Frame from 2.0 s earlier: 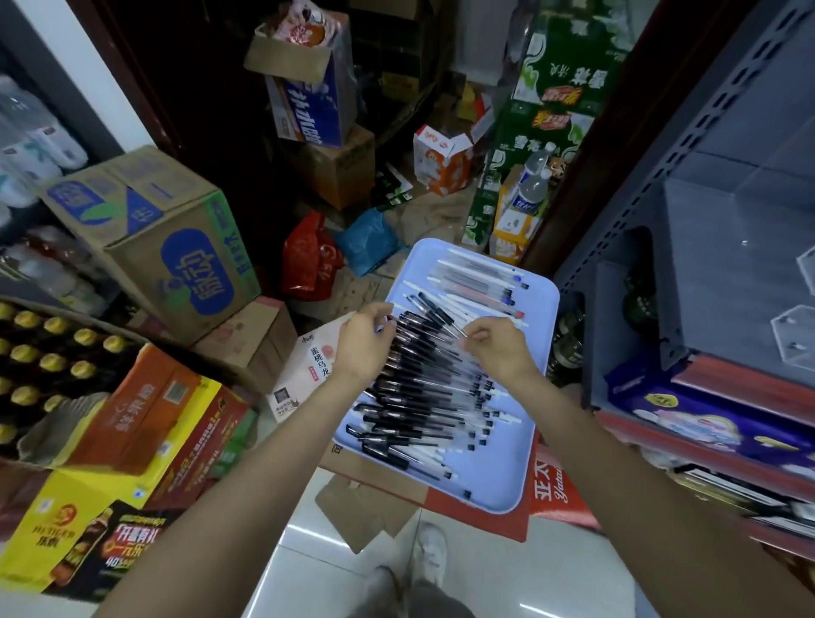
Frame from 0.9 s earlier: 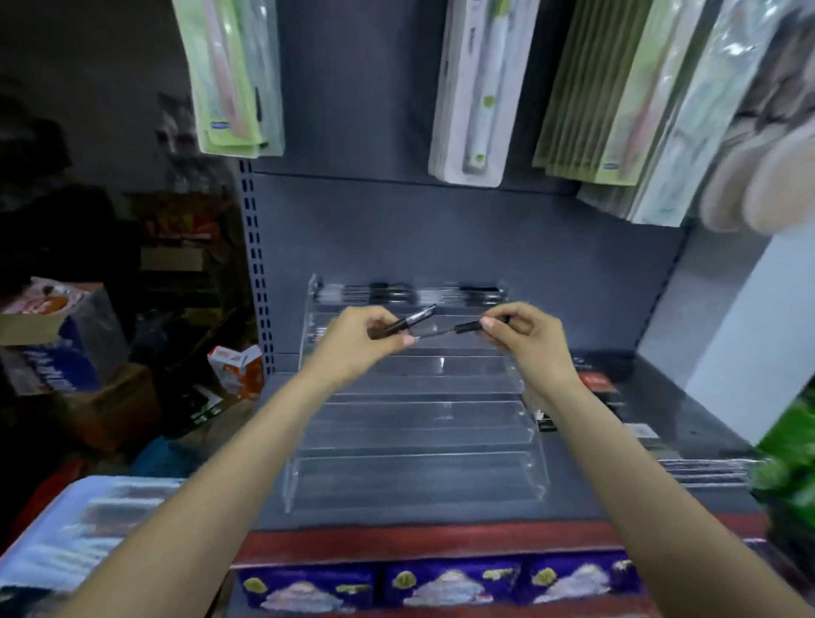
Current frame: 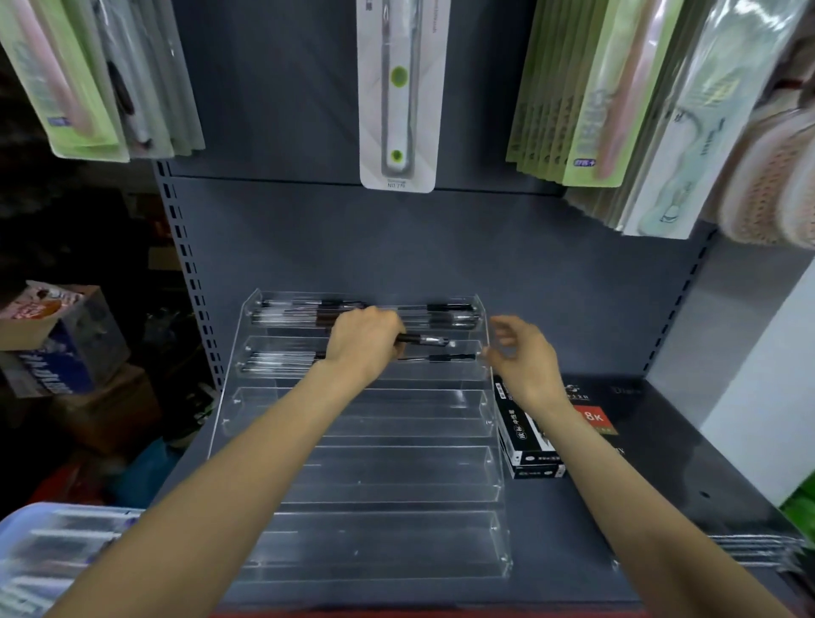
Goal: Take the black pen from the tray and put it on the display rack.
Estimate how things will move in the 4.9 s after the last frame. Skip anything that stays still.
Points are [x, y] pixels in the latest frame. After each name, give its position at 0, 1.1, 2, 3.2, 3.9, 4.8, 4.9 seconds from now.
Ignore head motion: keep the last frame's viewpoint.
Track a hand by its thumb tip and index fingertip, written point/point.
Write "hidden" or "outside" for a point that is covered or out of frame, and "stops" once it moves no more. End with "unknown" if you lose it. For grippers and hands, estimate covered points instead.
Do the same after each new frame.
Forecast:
black gel pen: [410, 339] [426, 358] [395, 373] hidden hidden hidden hidden
black gel pen: hidden hidden hidden outside outside [195, 435] [254, 410]
black gel pen: hidden hidden hidden outside outside [175, 450] [234, 424]
left hand: [396, 339]/[398, 342] [392, 355]/[396, 350] [218, 428]/[229, 405] outside outside [192, 457]/[164, 485] [243, 433]/[230, 449]
right hand: [481, 344]/[487, 316] [472, 356]/[481, 323] [269, 427]/[254, 404] outside outside [227, 417]/[237, 380] [288, 391]/[275, 380]

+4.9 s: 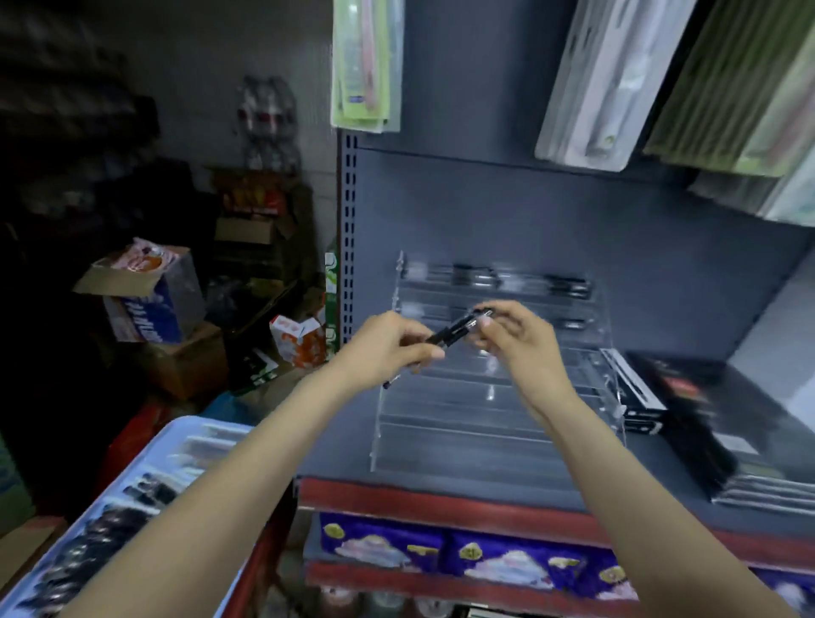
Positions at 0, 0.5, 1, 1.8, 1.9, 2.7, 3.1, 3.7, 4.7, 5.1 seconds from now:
black gel pen: [451, 333] [472, 292] [456, 304] hidden hidden hidden hidden hidden hidden hidden
black gel pen: [434, 342] [435, 266] [433, 273] [451, 297] [448, 299] [448, 302] hidden hidden hidden hidden
black gel pen: hidden hidden hidden hidden hidden hidden hidden [168, 490] [145, 443] [248, 380]
black gel pen: hidden hidden hidden hidden hidden hidden hidden [142, 515] [142, 446] [242, 390]
left hand: [443, 348]/[428, 362] [423, 268]/[433, 255] [422, 275]/[426, 266] [400, 291]/[384, 272] [402, 293]/[389, 280] [359, 317]/[363, 305] [157, 457]/[171, 452] [106, 511]/[129, 497] [149, 436]/[136, 454] [253, 383]/[232, 395]
right hand: [479, 320]/[474, 310] [504, 291]/[503, 285] [484, 300]/[478, 298] [494, 292]/[489, 287] [487, 294]/[484, 293] [440, 307]/[434, 305] [223, 423]/[218, 418] [181, 499]/[191, 495] [142, 460]/[141, 471] [268, 356]/[272, 338]

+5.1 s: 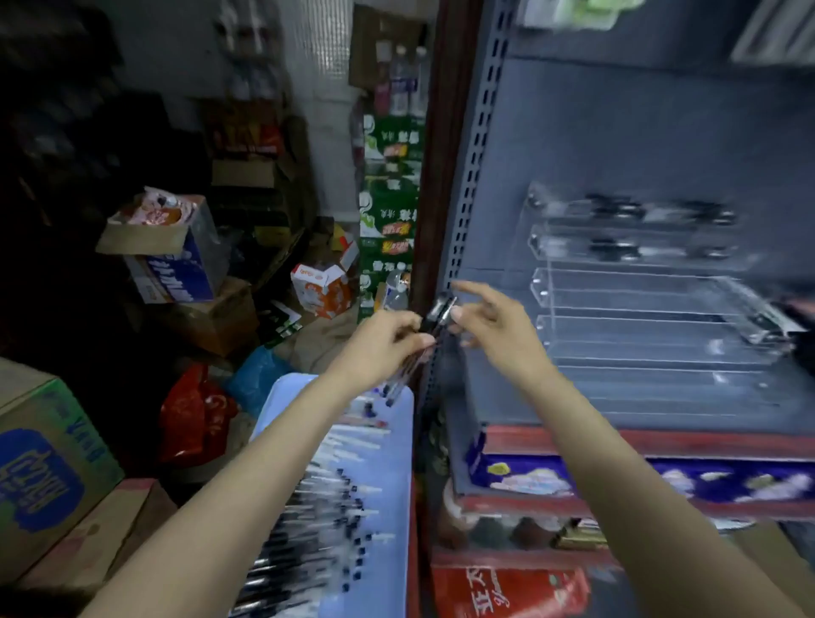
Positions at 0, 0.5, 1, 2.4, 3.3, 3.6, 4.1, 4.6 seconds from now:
black gel pen: [427, 334] [624, 233] [605, 239] hidden hidden hidden hidden hidden
black gel pen: [416, 344] [540, 229] [577, 214] [622, 219] [599, 243] [602, 242] hidden hidden
left hand: [430, 336]/[407, 351] [545, 230]/[550, 236] [576, 214]/[576, 210] [583, 218]/[575, 204] [552, 245]/[539, 225] [556, 242]/[542, 226] [431, 329]/[435, 322] [250, 477]/[261, 463]
right hand: [452, 307]/[446, 288] [672, 223]/[681, 217] [643, 230]/[640, 226] [669, 216]/[666, 207] [646, 243]/[634, 244] [642, 243]/[630, 237] [492, 312]/[475, 307] [328, 474]/[323, 460]

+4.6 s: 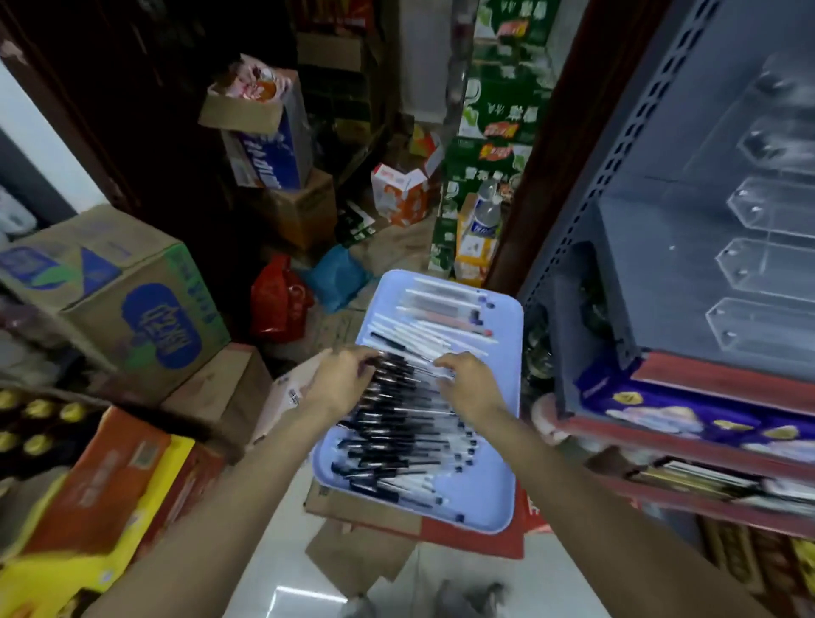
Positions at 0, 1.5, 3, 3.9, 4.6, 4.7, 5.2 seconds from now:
black gel pen: [414, 358] outside outside hidden hidden hidden hidden
black gel pen: [405, 367] outside outside outside outside hidden hidden
left hand: [369, 363]/[376, 352] outside/[792, 270] outside outside outside [682, 320]/[676, 311] [389, 385]/[388, 370]
right hand: [440, 374]/[432, 360] outside outside outside outside [770, 315]/[742, 303] [473, 385]/[464, 355]

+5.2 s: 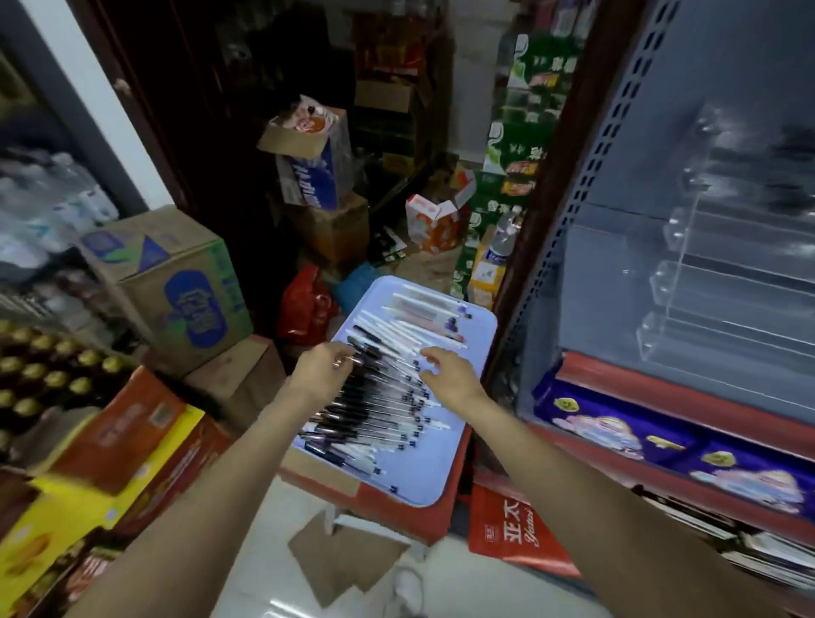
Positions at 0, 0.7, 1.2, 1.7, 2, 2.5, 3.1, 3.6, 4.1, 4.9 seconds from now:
black gel pen: hidden [389, 348] [432, 277] [786, 255] outside outside outside hidden hidden hidden
black gel pen: hidden [373, 357] [418, 274] [792, 248] outside outside outside outside outside hidden
left hand: [348, 359]/[352, 349] [354, 352]/[353, 341] [433, 271]/[443, 283] [802, 266]/[781, 282] outside outside outside outside outside [443, 321]/[448, 312]
right hand: [420, 369]/[421, 345] [415, 354]/[410, 361] [443, 311]/[436, 314] outside outside outside outside outside outside [521, 331]/[506, 319]

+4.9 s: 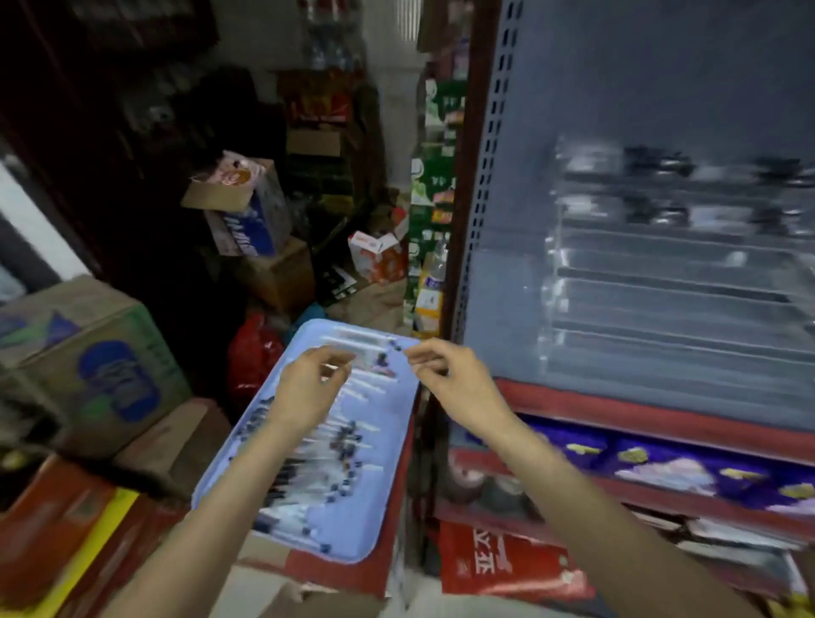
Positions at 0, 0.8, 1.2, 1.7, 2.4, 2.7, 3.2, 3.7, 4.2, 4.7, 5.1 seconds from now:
black gel pen: hidden [303, 410] [309, 415] [306, 392] [692, 234] [803, 220] [764, 218] hidden hidden hidden hidden
black gel pen: hidden [296, 423] [294, 426] [287, 412] [676, 228] [781, 206] [753, 205] [760, 209] [756, 199] [766, 215] [770, 216]
left hand: [344, 366]/[352, 356] [262, 431]/[277, 411] [265, 433]/[280, 414] [266, 397]/[276, 403] [663, 257]/[662, 275] [793, 219]/[765, 227] [762, 211]/[738, 201] [766, 215]/[744, 210] [757, 196]/[737, 182] [751, 210]/[758, 210] [755, 217]/[755, 216]
right hand: [416, 366]/[403, 356] [328, 422]/[331, 426] [325, 423]/[332, 414] [336, 392]/[338, 391] [716, 231]/[719, 209] outside outside outside stops

